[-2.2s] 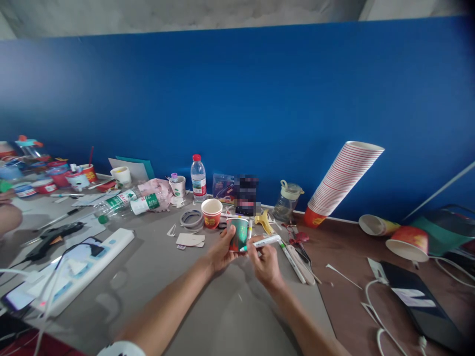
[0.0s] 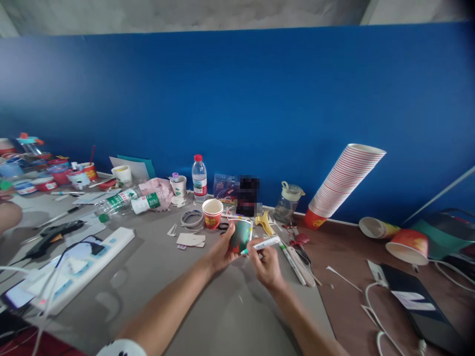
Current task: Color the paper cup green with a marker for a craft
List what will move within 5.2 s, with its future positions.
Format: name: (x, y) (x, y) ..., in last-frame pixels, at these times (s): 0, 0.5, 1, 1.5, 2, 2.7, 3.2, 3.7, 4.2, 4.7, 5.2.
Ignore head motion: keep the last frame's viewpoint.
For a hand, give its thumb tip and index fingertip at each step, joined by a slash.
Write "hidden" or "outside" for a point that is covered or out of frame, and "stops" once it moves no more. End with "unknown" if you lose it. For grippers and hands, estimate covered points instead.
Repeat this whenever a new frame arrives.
white marker with green tip: (262, 245) (267, 244) (268, 241) (276, 240) (269, 243) (249, 208) (259, 204) (277, 214) (250, 204) (253, 200) (272, 221)
right hand: (251, 244)/(248, 250) (255, 241)/(251, 248) (256, 240)/(251, 245) (261, 235)/(255, 237) (263, 237)/(261, 230) (245, 207)/(243, 201) (252, 201)/(254, 198) (273, 207)/(265, 200) (246, 203)/(243, 195) (248, 197)/(248, 191) (270, 215)/(259, 205)

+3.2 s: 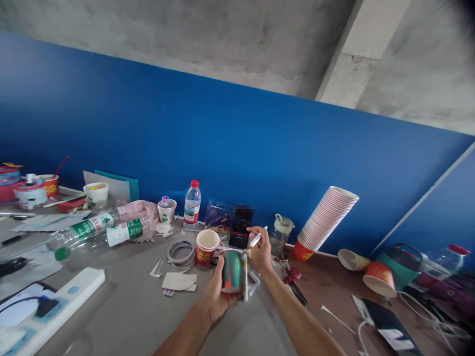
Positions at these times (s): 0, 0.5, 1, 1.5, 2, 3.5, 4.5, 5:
white marker with green tip: (258, 237) (281, 252) (247, 236) (250, 232) (276, 259) (264, 274) stops
right hand: (251, 234)/(251, 230) (278, 245)/(267, 235) (243, 235)/(240, 226) (246, 229)/(245, 222) (276, 253)/(261, 240) (253, 271)/(249, 279) stops

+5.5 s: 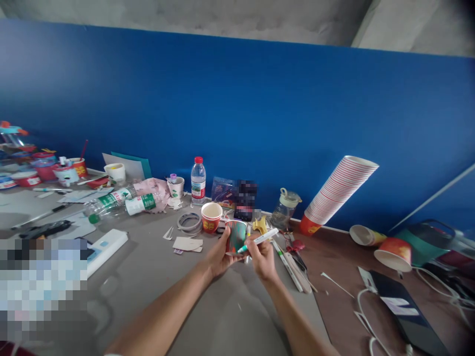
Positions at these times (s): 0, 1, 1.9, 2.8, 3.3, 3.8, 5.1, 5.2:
right hand: (248, 238)/(246, 245) (245, 241)/(243, 247) (246, 239)/(245, 248) (249, 238)/(248, 246) (251, 236)/(250, 242) (253, 233)/(250, 238) stops

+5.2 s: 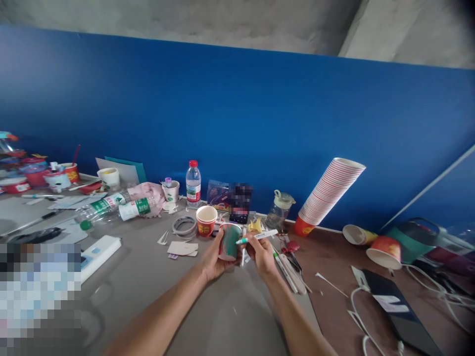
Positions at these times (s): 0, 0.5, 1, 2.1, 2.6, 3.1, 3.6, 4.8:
right hand: (248, 233)/(246, 238) (249, 233)/(246, 237) (251, 232)/(249, 229) (252, 231)/(249, 236) stops

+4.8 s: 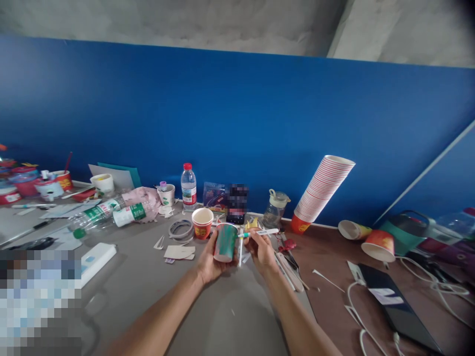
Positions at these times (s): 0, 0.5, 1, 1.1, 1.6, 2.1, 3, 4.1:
white marker with green tip: (258, 233) (253, 238) (250, 240) (251, 240) (252, 240) (252, 240) (255, 239) (259, 236)
right hand: (250, 231)/(248, 234) (241, 237)/(240, 240) (237, 242)/(238, 247) (238, 242)/(238, 246) (240, 240)/(239, 243) (239, 241)/(238, 246) (242, 240)/(241, 246) (248, 232)/(246, 234)

